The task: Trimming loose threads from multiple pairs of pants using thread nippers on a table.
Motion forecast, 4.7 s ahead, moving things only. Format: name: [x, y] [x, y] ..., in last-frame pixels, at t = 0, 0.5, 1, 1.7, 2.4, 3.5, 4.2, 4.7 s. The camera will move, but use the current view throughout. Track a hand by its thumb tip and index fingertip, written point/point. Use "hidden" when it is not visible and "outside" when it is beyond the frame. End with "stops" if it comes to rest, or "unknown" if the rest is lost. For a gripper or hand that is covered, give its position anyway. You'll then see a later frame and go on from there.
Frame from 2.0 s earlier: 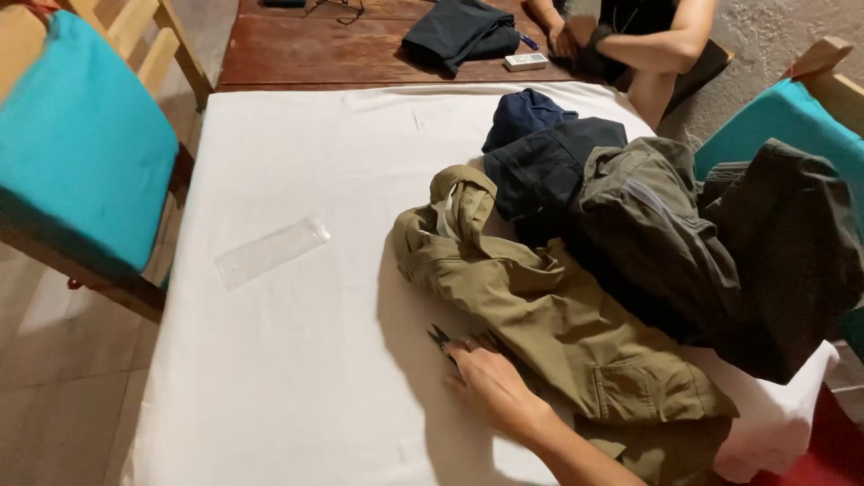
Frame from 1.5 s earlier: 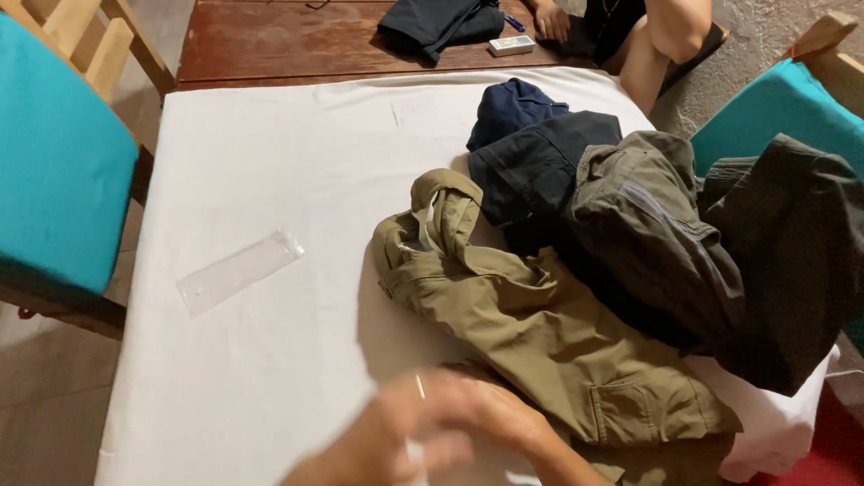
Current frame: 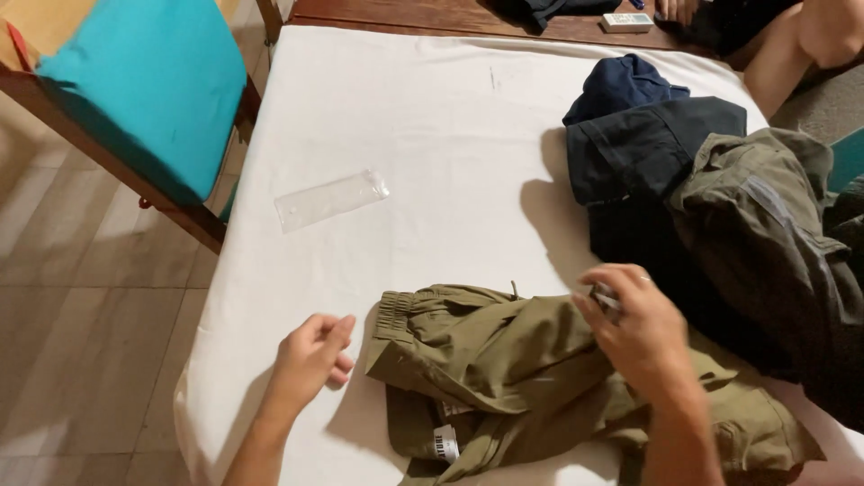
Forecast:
olive green cargo pants: [574, 371] [579, 287] [531, 280] [554, 269] [558, 276] [545, 274] [542, 267] [545, 267]
black thread nippers: [606, 300] [732, 303] [599, 291] [448, 278] [476, 294] [464, 298] [465, 302] [471, 342]
left hand: [352, 319]/[350, 341] [382, 222]/[403, 225] [425, 246]/[427, 230] [443, 306]/[445, 285] [443, 287]/[441, 274] [428, 319]/[438, 278] [442, 301]/[446, 278] [452, 284]/[457, 279]
right hand: [577, 298]/[583, 281] [717, 277]/[723, 291] [606, 295]/[633, 279] [447, 273]/[440, 294] [467, 279]/[470, 296] [458, 301]/[465, 320] [456, 305]/[462, 318] [454, 319]/[468, 339]

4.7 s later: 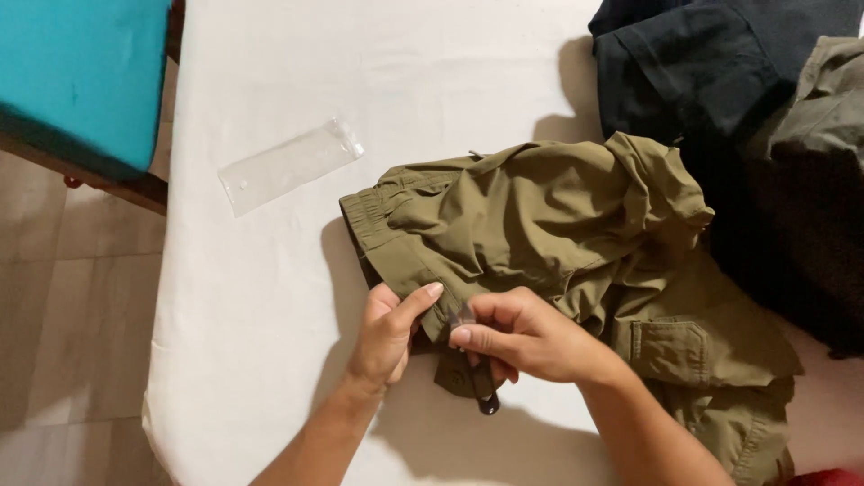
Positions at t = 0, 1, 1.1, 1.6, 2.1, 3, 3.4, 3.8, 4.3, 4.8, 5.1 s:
black thread nippers: [477, 364] [468, 334] [467, 334] [463, 335] [466, 332] [467, 333] [469, 334] [461, 332] [456, 326] [467, 335] [468, 334]
right hand: [453, 336]/[472, 357] [452, 306]/[467, 324] [449, 304]/[464, 325] [449, 303]/[463, 322] [449, 306]/[465, 325] [448, 306]/[471, 326] [452, 301]/[474, 319] [446, 302]/[462, 321] [447, 295]/[459, 312] [448, 304]/[458, 322] [448, 305]/[459, 319]

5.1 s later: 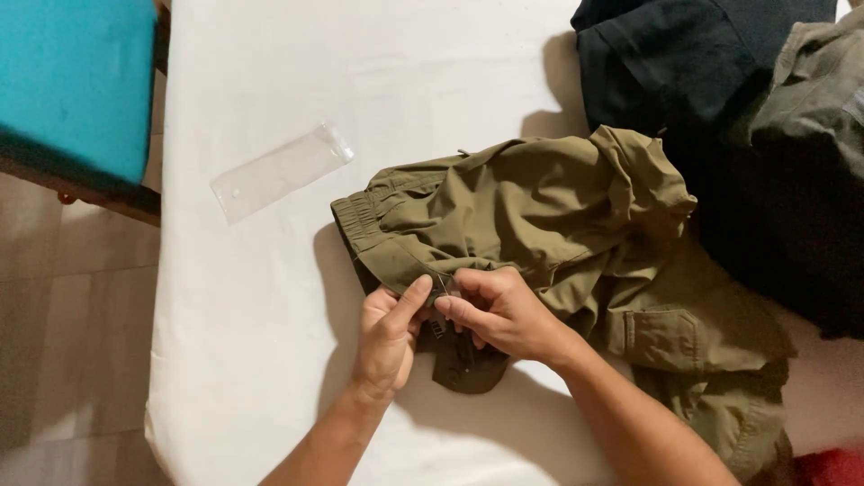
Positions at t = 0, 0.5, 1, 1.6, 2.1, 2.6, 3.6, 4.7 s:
black thread nippers: [460, 331] [455, 330] [454, 333] [456, 328] [463, 328] [460, 327] [459, 327] [478, 321]
left hand: [433, 274]/[441, 270] [433, 276]/[442, 271] [425, 270]/[436, 264] [429, 269]/[439, 263] [430, 267]/[438, 265] [429, 268]/[438, 263] [422, 269]/[432, 266] [451, 275]/[452, 269]
right hand: [440, 303]/[452, 316] [439, 301]/[456, 317] [440, 303]/[453, 318] [445, 295]/[458, 311] [442, 293]/[459, 311] [440, 291]/[460, 310] [440, 292]/[458, 310] [459, 284]/[471, 304]

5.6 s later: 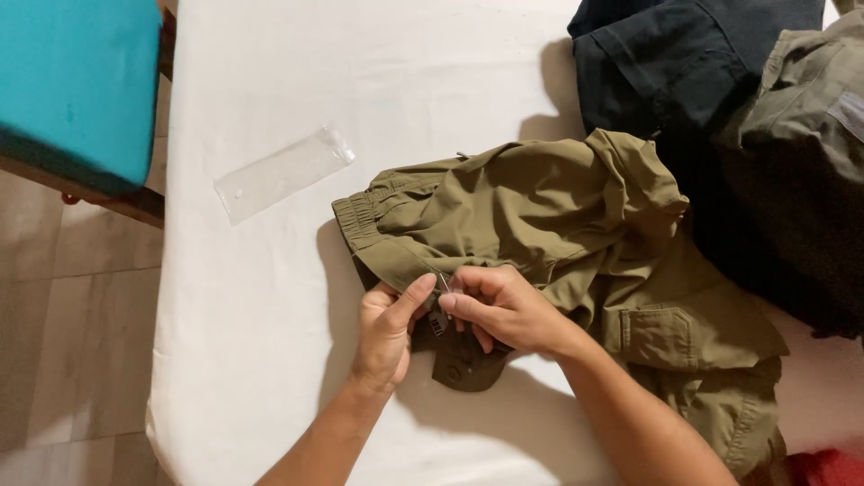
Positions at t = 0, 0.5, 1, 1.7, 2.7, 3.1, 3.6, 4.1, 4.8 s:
left hand: [434, 273]/[433, 263] [433, 267]/[438, 264] [430, 268]/[435, 266] [431, 267]/[437, 264] [429, 265]/[434, 262] [427, 265]/[434, 261] stops
right hand: [446, 301]/[455, 316] [446, 289]/[456, 304] [445, 288]/[456, 305] [442, 279]/[452, 300] [443, 284]/[467, 306] [443, 277]/[458, 302] [454, 283]/[466, 298] [445, 291]/[465, 308] [443, 285]/[465, 304]

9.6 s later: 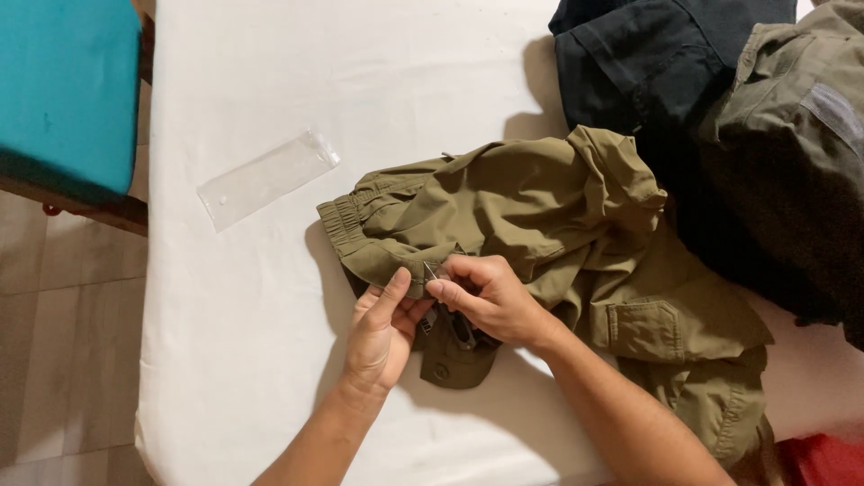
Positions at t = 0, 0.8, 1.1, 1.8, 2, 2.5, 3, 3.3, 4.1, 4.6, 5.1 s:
olive green cargo pants: [548, 247] [549, 247] [548, 248] [547, 248] [548, 247] [550, 266] [549, 257] [551, 251] stops
black thread nippers: [455, 316] [469, 318] [468, 318] [466, 298] [470, 300] [456, 312] [480, 302] [501, 290] [489, 293] stops
left hand: [404, 264]/[411, 263] [403, 265]/[411, 266] [404, 266]/[413, 262] [432, 280]/[435, 273] [430, 282]/[433, 274] [420, 265]/[421, 266] [441, 253]/[444, 255] [450, 259]/[450, 259] [454, 256]/[446, 246] stops
right hand: [430, 281]/[446, 301] [442, 288]/[456, 302] [440, 288]/[460, 302] [449, 272]/[467, 282] [448, 275]/[453, 286] [437, 313]/[444, 324] [464, 297]/[477, 302] [477, 272]/[497, 288] [468, 256]/[485, 275] stops

